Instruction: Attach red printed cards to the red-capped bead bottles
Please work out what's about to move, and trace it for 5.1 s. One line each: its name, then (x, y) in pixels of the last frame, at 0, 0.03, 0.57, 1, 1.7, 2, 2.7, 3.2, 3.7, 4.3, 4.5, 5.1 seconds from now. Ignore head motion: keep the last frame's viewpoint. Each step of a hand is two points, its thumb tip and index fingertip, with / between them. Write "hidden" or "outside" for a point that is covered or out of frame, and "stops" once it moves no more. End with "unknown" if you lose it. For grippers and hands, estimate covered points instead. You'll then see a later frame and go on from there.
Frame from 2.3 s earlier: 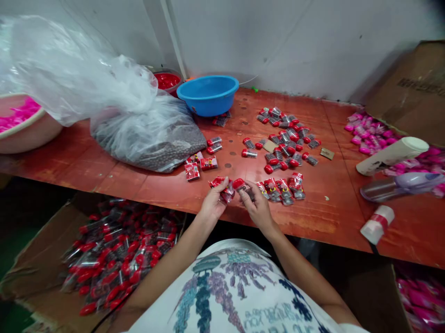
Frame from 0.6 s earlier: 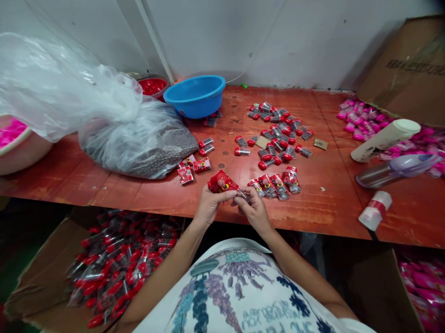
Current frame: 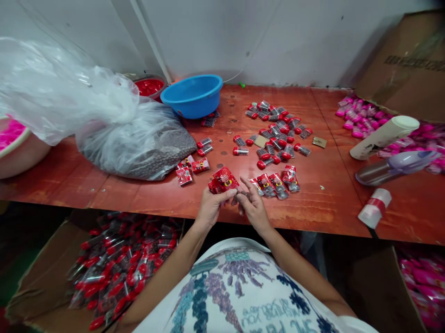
stack of red printed cards: (218, 182) (218, 182) (218, 184) (217, 184) (216, 186) (218, 185) (227, 189) (210, 185) (200, 187) (202, 185) (200, 180) (204, 182)
red-capped bead bottle: (234, 190) (234, 190) (235, 189) (234, 187) (232, 191) (233, 190) (289, 182) (296, 184) stops
red-capped bead bottle: (241, 151) (241, 151) (241, 151) (241, 151) (241, 151) (241, 151) (241, 151) (241, 151) (230, 169) (225, 186) (226, 186) (231, 188)
left hand: (237, 191)/(233, 189) (237, 191)/(232, 189) (235, 190)/(227, 187) (234, 188)/(227, 189) (235, 191)/(228, 187) (238, 192)/(231, 186) (236, 186)/(235, 181) (220, 182)/(216, 179) (202, 178)/(201, 178) (210, 178)/(207, 178) (217, 183)/(211, 178) (222, 187)/(215, 176)
right hand: (239, 195)/(240, 181) (239, 196)/(240, 180) (240, 197)/(240, 182) (240, 197)/(240, 182) (236, 198)/(238, 181) (236, 201)/(235, 182) (275, 186)/(283, 178) (233, 170)/(227, 167) (228, 174)/(225, 169) (227, 192)/(225, 181) (228, 194)/(226, 180) (231, 196)/(229, 183)

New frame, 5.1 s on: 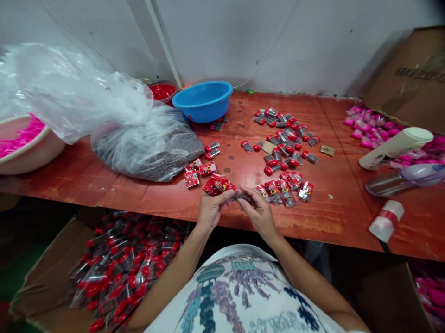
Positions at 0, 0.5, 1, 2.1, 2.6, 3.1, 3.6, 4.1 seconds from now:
stack of red printed cards: (215, 186) (220, 185) (220, 187) (236, 191) (229, 191) (226, 191) (221, 187) (222, 185)
red-capped bead bottle: (240, 193) (240, 196) (243, 193) (259, 195) hidden hidden hidden hidden
red-capped bead bottle: (272, 170) (272, 170) (272, 170) (272, 170) (272, 168) (248, 189) (242, 195) (242, 195)
left hand: (233, 191)/(225, 181) (240, 191)/(230, 190) (239, 192)/(233, 187) (245, 192)/(243, 187) (237, 185)/(233, 183) (229, 181)/(226, 181) (233, 183)/(228, 182) (241, 192)/(231, 176)
right hand: (241, 201)/(239, 188) (242, 204)/(242, 195) (244, 201)/(246, 190) (255, 196)/(257, 183) (273, 169)/(266, 166) (250, 195)/(244, 188) (246, 201)/(238, 188) (247, 200)/(244, 191)

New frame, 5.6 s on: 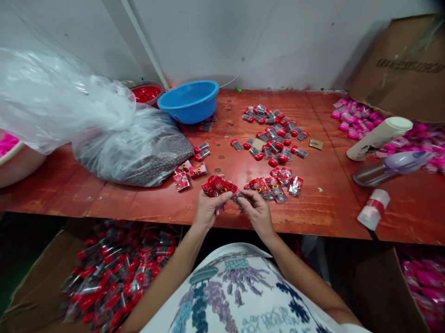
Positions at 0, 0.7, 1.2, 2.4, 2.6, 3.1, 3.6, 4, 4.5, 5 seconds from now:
stack of red printed cards: (215, 187) (220, 188) (215, 187) (234, 194) (243, 191) (239, 189) (222, 188) (207, 192) (204, 195) (208, 193)
red-capped bead bottle: (236, 195) (236, 194) (233, 187) (288, 189) (283, 192) (289, 186) hidden hidden hidden hidden
red-capped bead bottle: (257, 154) (257, 154) (257, 154) (257, 154) (257, 154) (257, 154) (257, 154) (242, 161) (231, 169) (220, 186)
left hand: (233, 194)/(224, 178) (238, 193)/(227, 191) (231, 189)/(223, 185) (244, 191)/(240, 181) (253, 190)/(249, 179) (251, 187)/(246, 179) (230, 185)/(225, 184) (209, 182)/(208, 184) (204, 184)/(204, 185) (210, 182)/(208, 184)
right hand: (240, 200)/(239, 192) (242, 197)/(242, 193) (241, 197)/(241, 185) (287, 186)/(287, 179) (281, 192)/(280, 183) (283, 186)/(285, 179) (240, 183)/(233, 174) (244, 165)/(240, 163) (232, 161)/(229, 165) (223, 192)/(219, 180)

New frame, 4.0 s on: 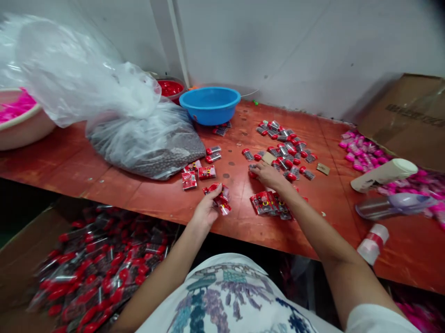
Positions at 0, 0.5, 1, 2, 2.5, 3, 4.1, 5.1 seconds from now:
stack of red printed cards: (218, 196) (213, 198) (217, 197) (221, 190) (227, 189) (231, 193) (223, 188) (207, 193)
red-capped bead bottle: (254, 171) (244, 177) (235, 192) (240, 198) (247, 201) (245, 198) hidden hidden
red-capped bead bottle: (248, 154) (248, 154) (248, 154) (248, 154) (248, 154) (248, 154) (248, 154) (239, 176)
left hand: (221, 186)/(221, 188) (215, 187)/(215, 188) (221, 186)/(220, 187) (237, 194)/(229, 189) (243, 199)/(234, 191) (248, 203)/(239, 195) (231, 190)/(228, 186) (215, 187)/(213, 187)
right hand: (254, 175)/(250, 172) (246, 169)/(241, 173) (235, 198)/(233, 186) (242, 204)/(242, 194) (246, 207)/(247, 200) (246, 209)/(248, 191) (235, 192)/(231, 182) (236, 180)/(234, 172)

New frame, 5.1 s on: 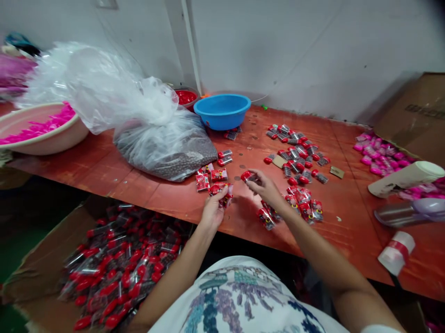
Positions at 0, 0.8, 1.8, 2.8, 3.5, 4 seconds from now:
stack of red printed cards: (221, 193) (236, 190) (242, 193) (248, 199) (257, 208) (300, 233)
red-capped bead bottle: (250, 178) (258, 199) (262, 200) (267, 208) hidden hidden
bunch of bead bottles with red cards: (296, 205) (296, 205) (296, 205) (296, 205) (284, 205) (316, 237)
left hand: (228, 188)/(227, 188) (253, 197)/(247, 191) (259, 201)/(252, 200) (263, 207)/(256, 195) (274, 221)/(255, 194) (312, 256)/(309, 225)
right hand: (248, 182)/(246, 174) (256, 205)/(256, 197) (261, 207)/(262, 199) (268, 221)/(269, 205) (297, 205)/(303, 186) (319, 249)/(319, 228)

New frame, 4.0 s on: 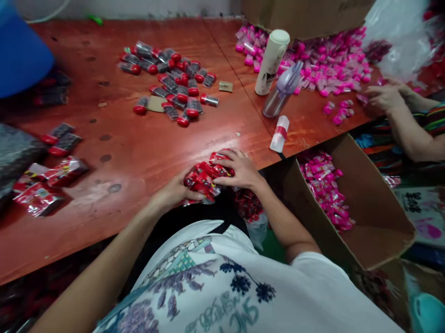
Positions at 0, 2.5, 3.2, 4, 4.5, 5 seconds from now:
stack of red printed cards: (191, 182) (168, 183) (47, 214) (25, 216) (55, 206) (47, 210)
red-capped bead bottle: (65, 145) (65, 145) (65, 145) (130, 164) (130, 176) (130, 181)
bunch of bead bottles with red cards: (211, 174) (248, 199) hidden hidden hidden hidden
left hand: (205, 197)/(204, 166) (170, 175)/(170, 170) (52, 213)/(52, 198) (32, 206)/(31, 206) (67, 193)/(66, 192) (65, 201)/(64, 195)
right hand: (216, 183)/(213, 162) (240, 198)/(242, 200) (83, 201)/(69, 192) (107, 177)/(105, 169) (108, 195)/(104, 175) (108, 201)/(99, 181)

